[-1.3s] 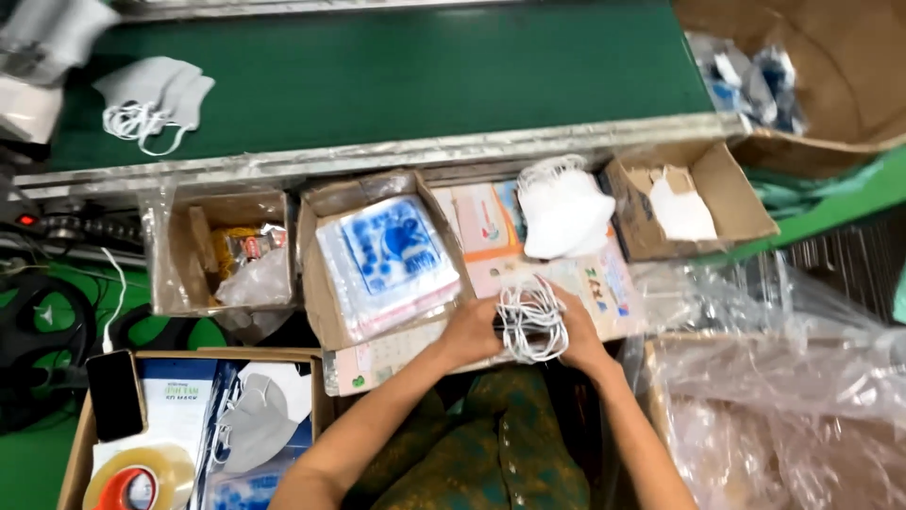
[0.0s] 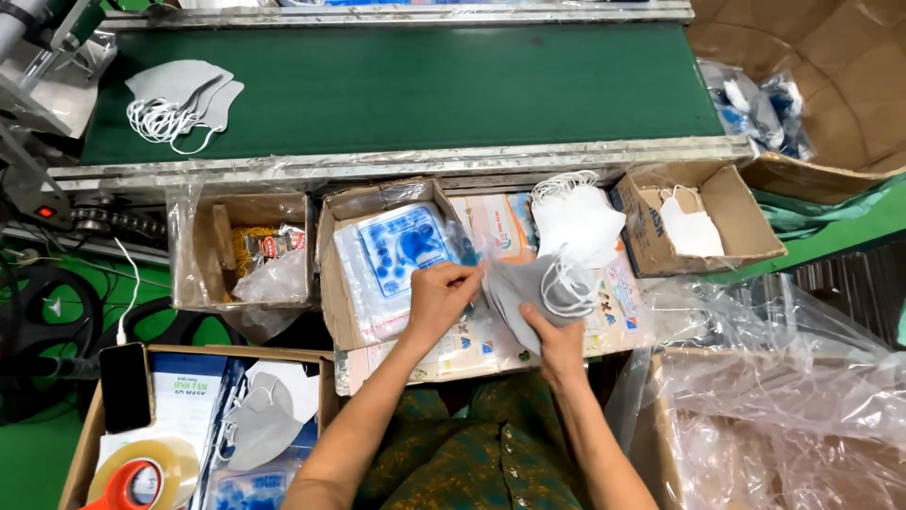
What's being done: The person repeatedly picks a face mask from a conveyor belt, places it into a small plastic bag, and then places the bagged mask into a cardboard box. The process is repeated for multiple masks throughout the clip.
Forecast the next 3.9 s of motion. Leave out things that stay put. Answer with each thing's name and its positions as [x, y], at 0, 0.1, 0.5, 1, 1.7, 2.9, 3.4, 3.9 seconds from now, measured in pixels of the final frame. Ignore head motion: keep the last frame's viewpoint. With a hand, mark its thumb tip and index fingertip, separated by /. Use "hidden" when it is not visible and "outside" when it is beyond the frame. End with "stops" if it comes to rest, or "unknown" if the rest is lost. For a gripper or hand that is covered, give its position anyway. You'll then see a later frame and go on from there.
stack of grey face masks: [538, 297] [564, 292] [573, 315] [574, 333] [572, 358] [585, 362] [568, 364] [645, 160]
small clear plastic bag with blue print: [460, 258] [486, 278] [569, 324] [576, 331] [575, 348] [591, 349] [567, 355] [644, 157]
left hand: [476, 278]/[478, 275] [482, 277]/[482, 268] [553, 328]/[566, 296] [572, 348]/[582, 319] [568, 352]/[583, 310] [575, 344]/[577, 270] [518, 287]/[533, 288] [453, 213]/[443, 184]
right hand: [524, 309]/[534, 289] [537, 309]/[547, 286] [580, 326]/[583, 304] [580, 351]/[594, 329] [589, 338]/[594, 316] [674, 387]/[690, 341] [651, 338]/[635, 329] [669, 213]/[682, 209]

